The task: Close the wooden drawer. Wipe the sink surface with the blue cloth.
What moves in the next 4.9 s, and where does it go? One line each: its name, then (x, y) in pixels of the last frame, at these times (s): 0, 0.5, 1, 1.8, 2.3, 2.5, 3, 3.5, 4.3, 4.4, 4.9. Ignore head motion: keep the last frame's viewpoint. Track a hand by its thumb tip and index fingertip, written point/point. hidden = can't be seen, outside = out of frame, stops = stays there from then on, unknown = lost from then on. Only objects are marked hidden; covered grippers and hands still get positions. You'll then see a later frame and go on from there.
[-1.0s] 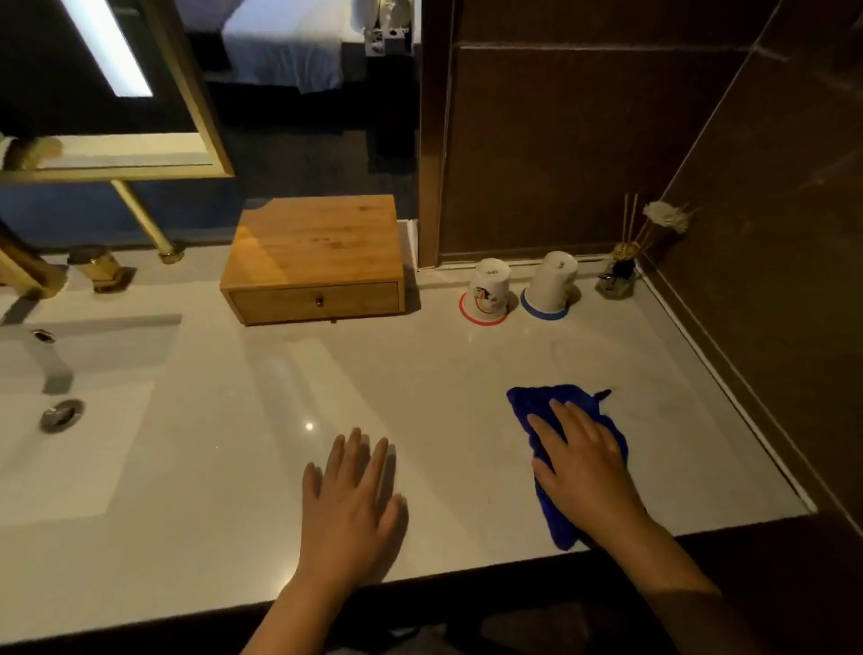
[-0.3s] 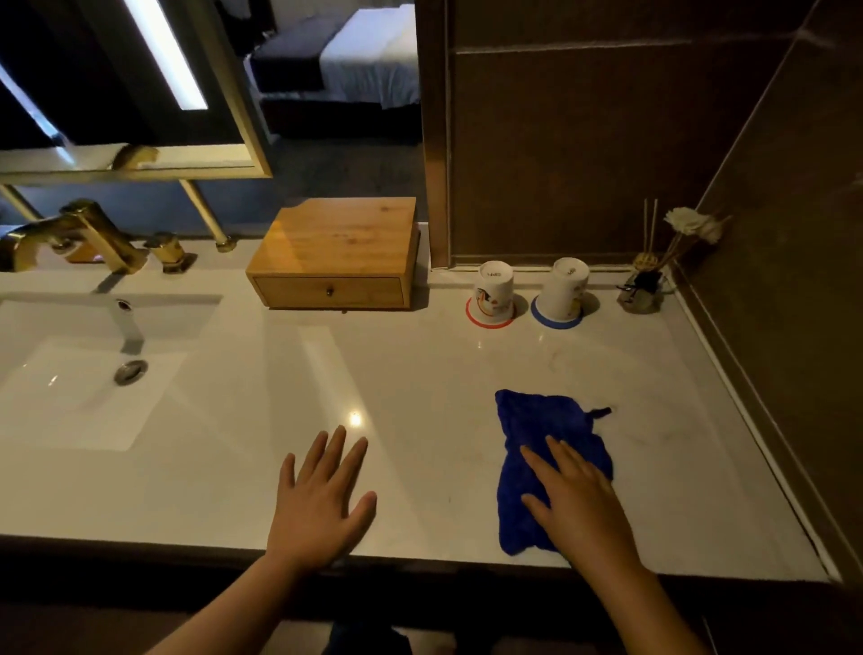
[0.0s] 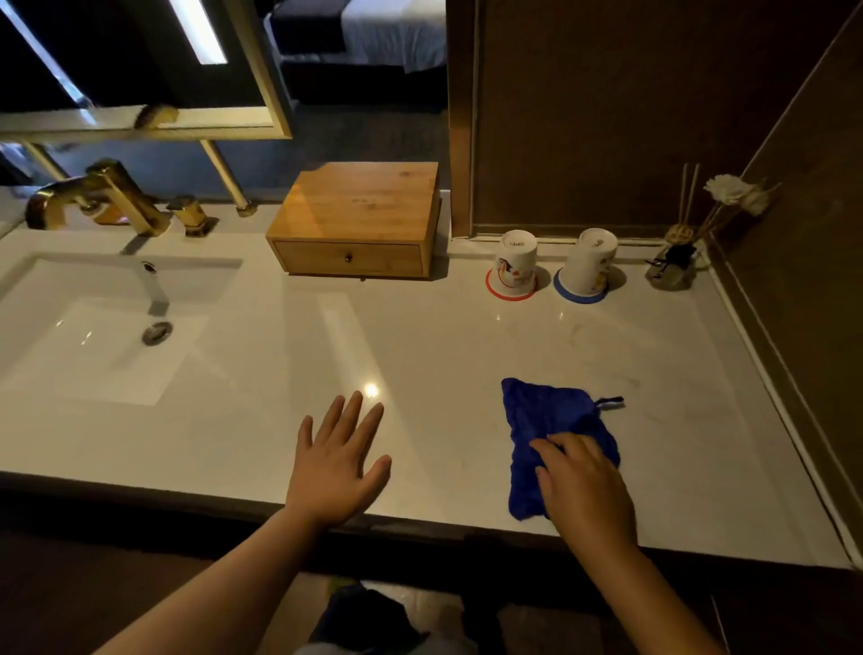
blue cloth: (556, 440) (515, 435) (410, 411) (263, 443) (212, 451) (233, 447) (180, 417) (153, 436) (256, 383) (235, 375) (187, 386)
left hand: (385, 452)/(377, 397) (382, 450)/(375, 400) (186, 432)/(193, 415) (81, 412)/(113, 388) (50, 401)/(89, 370) (59, 405)/(94, 376) (67, 405)/(101, 378) (61, 404)/(97, 377) (94, 387)/(112, 367) stops
right hand: (542, 496)/(538, 461) (520, 429)/(510, 408) (412, 410)/(402, 385) (227, 460)/(248, 424) (143, 469)/(210, 414) (170, 437)/(241, 400) (142, 413)/(175, 378) (106, 431)/(139, 401) (219, 371)/(250, 343) (198, 367)/(221, 335) (153, 378)/(182, 348)

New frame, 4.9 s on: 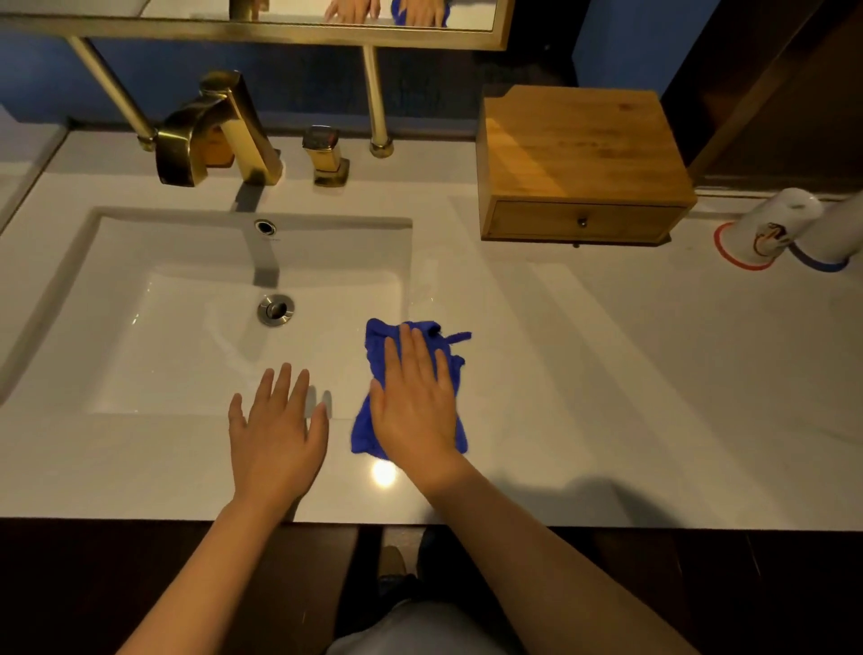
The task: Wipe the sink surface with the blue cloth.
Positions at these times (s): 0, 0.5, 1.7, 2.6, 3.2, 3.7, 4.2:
blue cloth: (409, 388) (527, 360) (406, 334) (499, 373) (815, 433) outside (820, 462)
left hand: (321, 403)/(301, 369) (336, 383)/(313, 354) (331, 384)/(311, 358) (391, 389)/(374, 344) (568, 429)/(537, 372) (574, 429)/(537, 373) (577, 429)/(539, 372)
right hand: (379, 383)/(397, 342) (498, 342)/(531, 308) (387, 340)/(388, 331) (497, 381)/(483, 356) (815, 436)/(793, 398) outside (832, 484)/(790, 428)

